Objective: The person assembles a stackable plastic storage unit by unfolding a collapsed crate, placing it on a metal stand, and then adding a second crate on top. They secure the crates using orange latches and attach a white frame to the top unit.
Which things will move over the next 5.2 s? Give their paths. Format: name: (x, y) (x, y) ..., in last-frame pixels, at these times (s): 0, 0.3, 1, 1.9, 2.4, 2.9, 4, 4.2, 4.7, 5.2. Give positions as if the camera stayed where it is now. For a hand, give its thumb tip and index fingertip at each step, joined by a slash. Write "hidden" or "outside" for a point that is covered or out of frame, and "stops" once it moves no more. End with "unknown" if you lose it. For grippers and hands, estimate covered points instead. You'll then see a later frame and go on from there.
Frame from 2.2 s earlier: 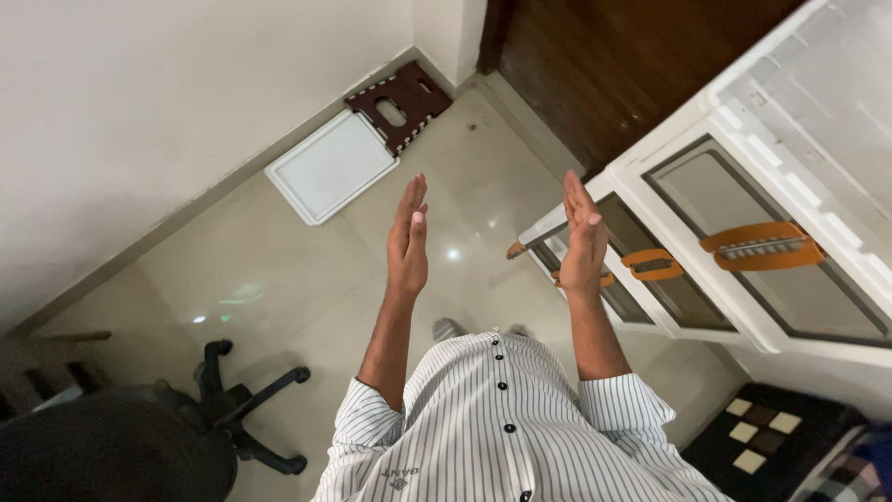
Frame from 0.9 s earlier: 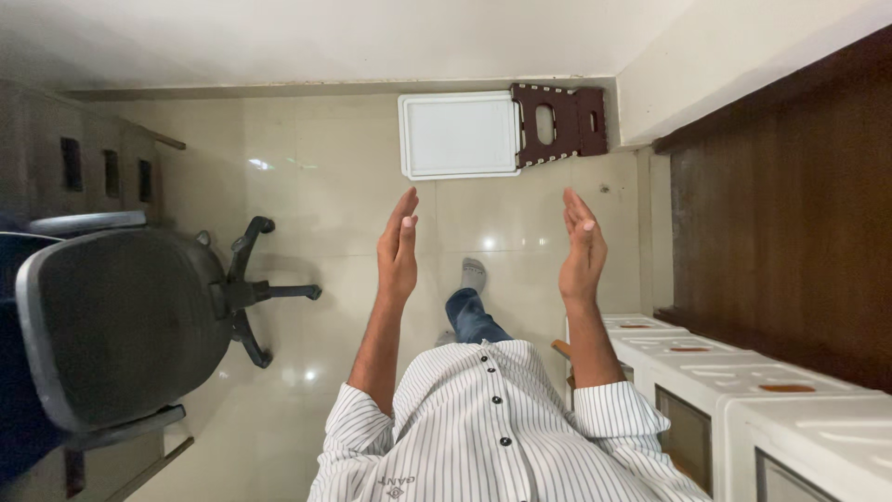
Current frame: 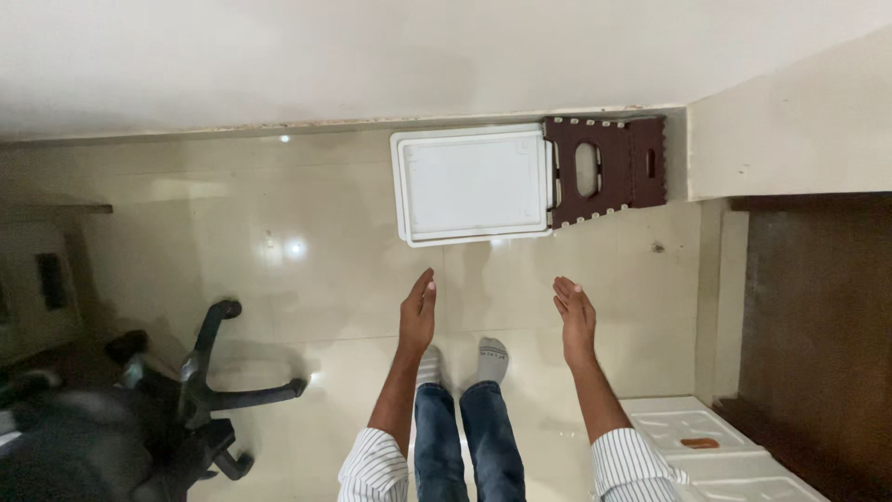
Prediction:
white rectangular plastic frame: (474, 187) (474, 187) (474, 187) (410, 163) (404, 189) (421, 287) (628, 262) (658, 203) (706, 60) (663, 9)
left hand: (430, 284)/(430, 269) (415, 275)/(410, 264) (384, 261)/(370, 252) (370, 248)/(369, 245) (371, 258)/(371, 251) (359, 302)/(360, 293) (417, 243)/(417, 229) (441, 217)/(434, 190) (463, 118)/(459, 82) (456, 74)/(449, 10)
right hand: (578, 285)/(561, 277) (543, 270)/(539, 265) (501, 239)/(515, 229) (490, 229)/(499, 219) (500, 247)/(512, 239) (531, 280)/(544, 273) (652, 272)/(669, 259) (674, 251)/(695, 235) (704, 217)/(734, 196) (704, 213)/(749, 187)

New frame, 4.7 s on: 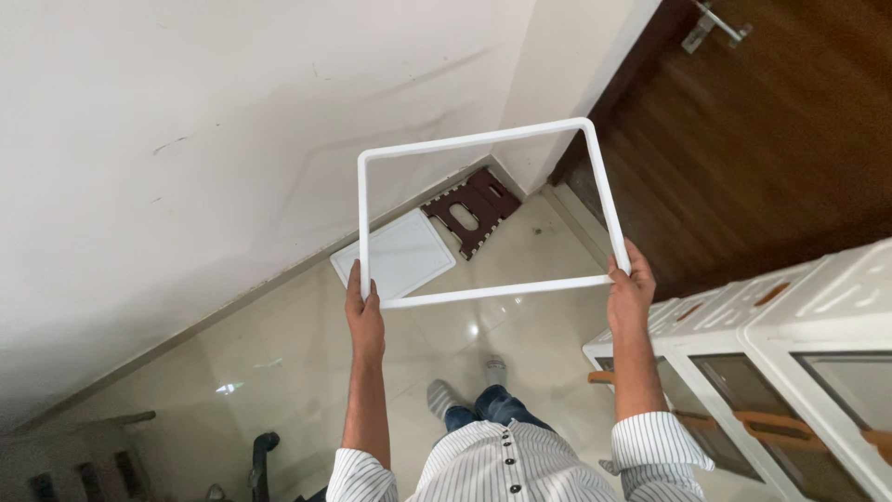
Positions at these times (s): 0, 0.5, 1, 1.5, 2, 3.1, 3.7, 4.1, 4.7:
white rectangular plastic frame: (485, 215) (467, 191) (522, 232) (710, 373) outside outside outside outside outside
left hand: (374, 289)/(358, 263) (348, 264)/(321, 225) (375, 296)/(349, 249) (506, 366)/(496, 300) (661, 437)/(677, 373) (836, 363)/(877, 308) (876, 343)/outside outside (891, 337)/outside
right hand: (611, 268)/(621, 241) (600, 273)/(618, 238) (651, 362)/(699, 329) outside outside outside outside outside outside

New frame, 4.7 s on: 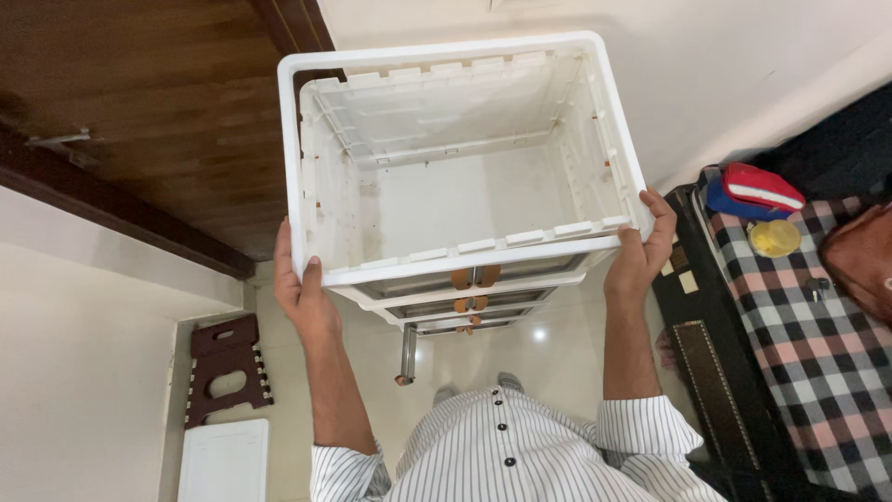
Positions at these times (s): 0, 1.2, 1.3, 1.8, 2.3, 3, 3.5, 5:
left hand: (319, 259)/(289, 220) (311, 259)/(293, 215) (313, 261)/(292, 218) (306, 249)/(295, 213) (304, 248)/(299, 216) (308, 257)/(301, 213) (341, 254)/(359, 238) (449, 257)/(445, 240)
right hand: (625, 232)/(642, 194) (617, 228)/(644, 191) (616, 226)/(642, 190) (617, 215)/(647, 183) (614, 211)/(644, 181) (628, 216)/(642, 186) (620, 208)/(622, 193) (525, 244)/(530, 214)

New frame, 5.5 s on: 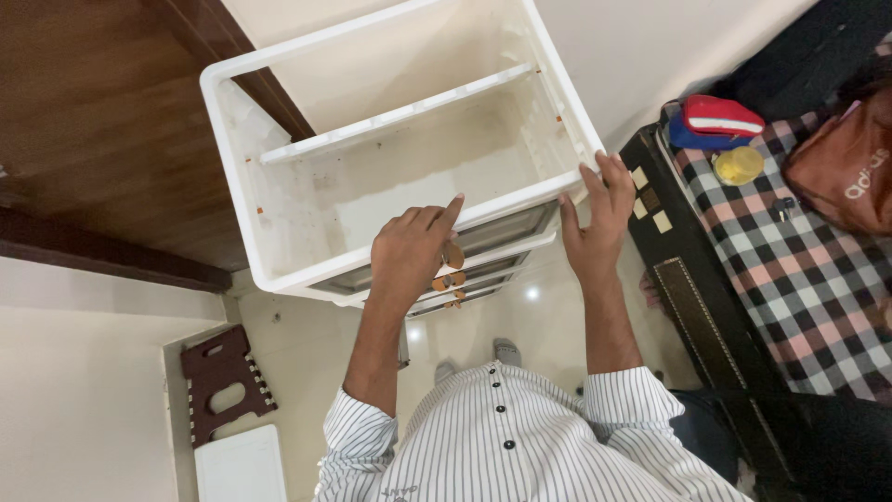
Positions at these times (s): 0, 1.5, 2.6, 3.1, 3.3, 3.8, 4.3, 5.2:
white rectangular plastic frame: (399, 125) (384, 130) (388, 122) (392, 127) (401, 128) (415, 129) stops
white hinged crate wall panel: (404, 132) (404, 132) (392, 92) (385, 72) (391, 72) (387, 72) (393, 70) (394, 67)
left hand: (451, 235)/(458, 200) (413, 219)/(405, 202) (285, 193)/(214, 149) (272, 166)/(204, 131) (250, 137)/(202, 96) (225, 96)/(214, 74) (225, 91)/(214, 70) (227, 90)/(217, 67)
right hand: (561, 197)/(578, 169) (527, 182)/(520, 162) (349, 154)/(332, 110) (327, 90)/(307, 56) (317, 83)/(306, 58) (280, 74)/(266, 41) (279, 71)/(277, 45) (273, 69)/(277, 47)

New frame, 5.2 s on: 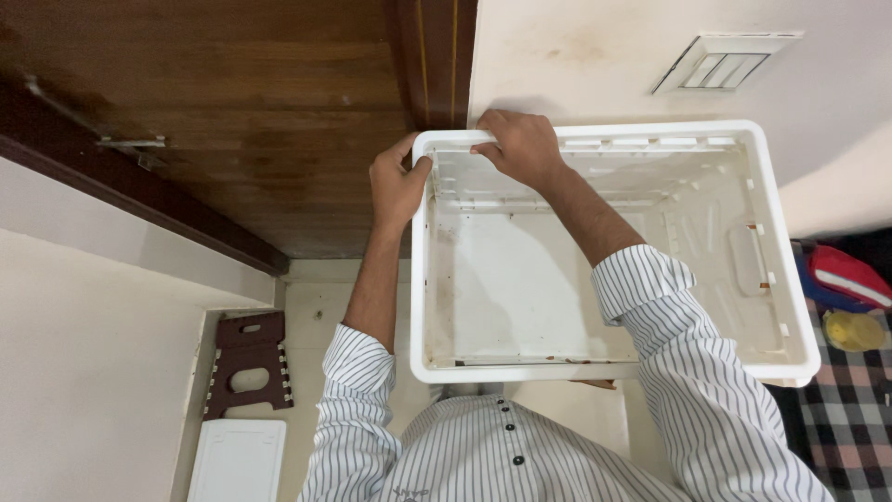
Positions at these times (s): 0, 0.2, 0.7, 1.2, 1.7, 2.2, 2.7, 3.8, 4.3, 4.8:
white rectangular plastic frame: (604, 254) (604, 254) (604, 255) (606, 255) (602, 256) (593, 250) (624, 246) (663, 263) (675, 265) (710, 273)
left hand: (426, 158)/(423, 134) (426, 161)/(425, 132) (430, 158)/(428, 134) (431, 159)/(429, 140) (436, 161)/(429, 133) (479, 229)/(448, 171) (597, 351)/(587, 293) (768, 360)/(784, 346) (798, 366)/(787, 343) (826, 362)/(815, 341)
right hand: (473, 150)/(485, 132) (471, 151)/(488, 132) (472, 152)/(493, 138) (477, 149)/(490, 141) (531, 151)/(514, 132) (622, 165)/(622, 138) (726, 247)/(724, 212) (825, 367)/(834, 334) (841, 377)/(837, 343) (854, 366)/(865, 345)

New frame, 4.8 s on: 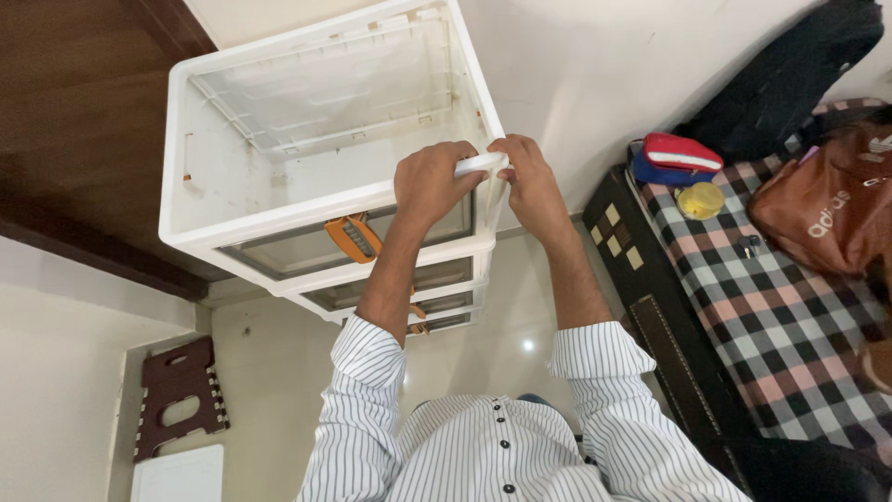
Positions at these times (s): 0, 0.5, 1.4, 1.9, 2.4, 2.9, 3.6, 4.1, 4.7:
white rectangular plastic frame: (329, 119) (331, 122) (335, 121) (338, 118) (339, 104) (358, 82) (366, 104) (365, 111) (374, 114)
left hand: (483, 176)/(474, 163) (483, 183)/(471, 168) (486, 179)/(468, 170) (489, 178)/(478, 164) (490, 174)/(486, 156) (506, 140)/(493, 119) (519, 156)/(493, 111) (519, 148)/(491, 105) (516, 134)/(488, 96)
right hand: (511, 174)/(492, 148) (511, 169)/(490, 153) (511, 178)/(499, 131) (501, 179)/(498, 131) (510, 175)/(497, 136) (536, 149)/(503, 115) (492, 65)/(480, 52) (479, 44)/(483, 22) (468, 45)/(466, 38)

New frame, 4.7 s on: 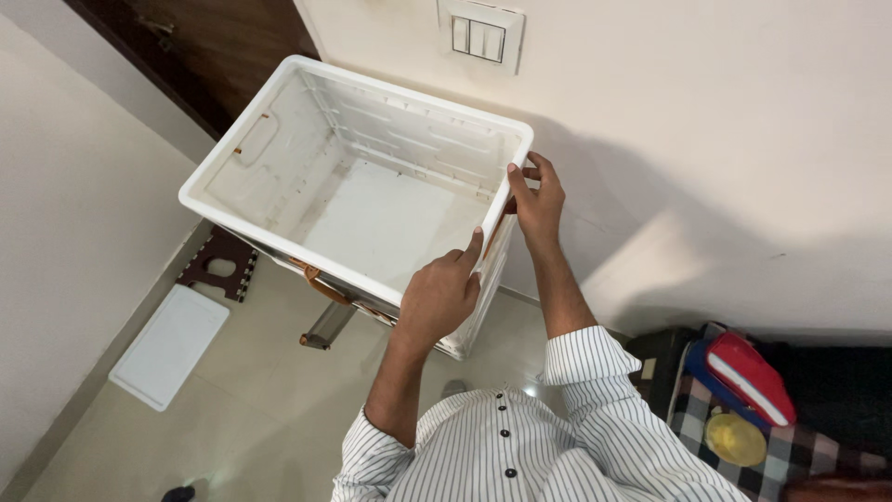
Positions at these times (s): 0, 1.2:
white rectangular plastic frame: (362, 181) (290, 231)
left hand: (475, 279)/(477, 229) (266, 385)/(251, 346)
right hand: (512, 166)/(526, 154) (329, 306)/(318, 288)

